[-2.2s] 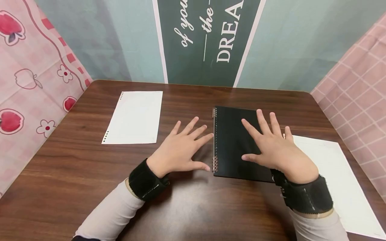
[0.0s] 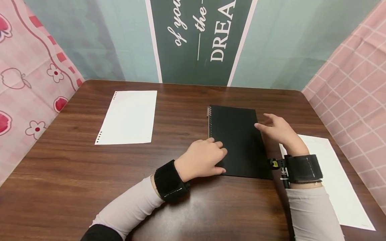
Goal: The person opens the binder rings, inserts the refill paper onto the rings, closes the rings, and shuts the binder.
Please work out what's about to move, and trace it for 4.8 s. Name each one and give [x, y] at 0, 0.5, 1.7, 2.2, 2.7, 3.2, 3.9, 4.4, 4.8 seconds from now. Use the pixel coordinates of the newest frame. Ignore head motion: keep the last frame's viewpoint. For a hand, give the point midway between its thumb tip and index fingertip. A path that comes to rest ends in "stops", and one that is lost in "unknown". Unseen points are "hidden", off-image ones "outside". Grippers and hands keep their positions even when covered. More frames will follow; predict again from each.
right hand: [266, 118] [264, 122] [268, 121] [269, 122] [268, 121] [266, 120] [275, 120] [270, 122] [268, 126]

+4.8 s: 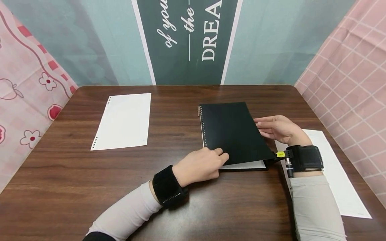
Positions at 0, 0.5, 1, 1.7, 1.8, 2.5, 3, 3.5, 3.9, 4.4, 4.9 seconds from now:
black ring binder: [231, 135] [233, 134] [232, 133] [231, 131] [231, 131] [228, 130] [227, 131] [224, 132] [222, 134] stops
left hand: [221, 166] [220, 166] [218, 164] [217, 165] [217, 165] [217, 164] [217, 162] [215, 165] [215, 162] [207, 162] [202, 164]
right hand: [261, 122] [263, 120] [263, 115] [258, 107] [258, 107] [251, 102] [244, 101] [229, 95] [217, 94] [208, 95] [202, 99]

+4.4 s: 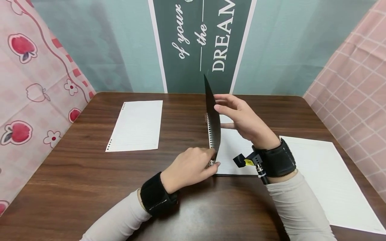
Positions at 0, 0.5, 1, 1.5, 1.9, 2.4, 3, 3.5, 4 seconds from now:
black ring binder: [230, 140] [229, 140] [224, 140] [218, 140] [215, 139] stops
left hand: [217, 165] [211, 167] [204, 169] [206, 162] [204, 163] [202, 165] [203, 163] [199, 167] [197, 167]
right hand: [219, 102] [213, 105] [226, 113] [237, 124] [245, 130] [247, 132] [249, 143] [251, 145] [252, 145]

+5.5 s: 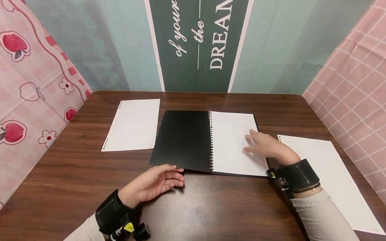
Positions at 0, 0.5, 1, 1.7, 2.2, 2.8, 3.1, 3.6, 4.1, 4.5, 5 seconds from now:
left hand: [182, 172] [181, 173] [184, 177] [203, 146] [216, 118] [213, 115] [212, 115] [213, 117] [211, 143] [214, 120] [215, 108]
right hand: [249, 143] [249, 143] [250, 145] [250, 137] [227, 118] [218, 116] [217, 117] [220, 118] [221, 141] [219, 113] [218, 108]

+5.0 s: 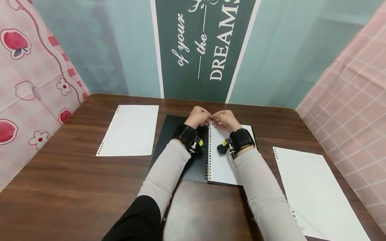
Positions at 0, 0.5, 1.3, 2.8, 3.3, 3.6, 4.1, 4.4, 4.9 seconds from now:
left hand: [215, 117] [212, 120] [212, 121] [212, 122] [210, 131] stops
right hand: [217, 117] [215, 122] [215, 122] [216, 123] [216, 128] stops

